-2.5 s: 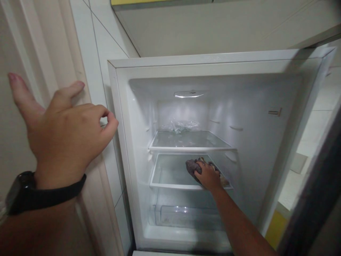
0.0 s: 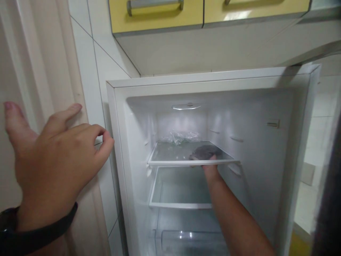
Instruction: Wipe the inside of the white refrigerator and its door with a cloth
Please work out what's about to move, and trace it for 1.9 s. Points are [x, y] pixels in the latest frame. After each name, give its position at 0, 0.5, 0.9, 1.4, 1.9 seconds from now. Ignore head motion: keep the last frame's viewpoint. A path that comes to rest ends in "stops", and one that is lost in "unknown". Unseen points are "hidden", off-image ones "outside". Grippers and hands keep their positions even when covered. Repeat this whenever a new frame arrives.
gray-brown cleaning cloth: hidden hidden [160, 166] [188, 197] [198, 171]

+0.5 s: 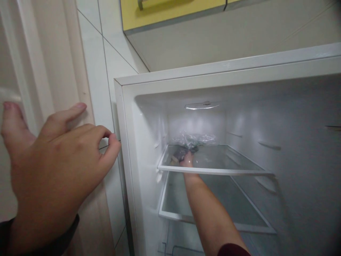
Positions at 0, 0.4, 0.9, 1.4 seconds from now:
gray-brown cleaning cloth: hidden [171, 172] [204, 215] [216, 183]

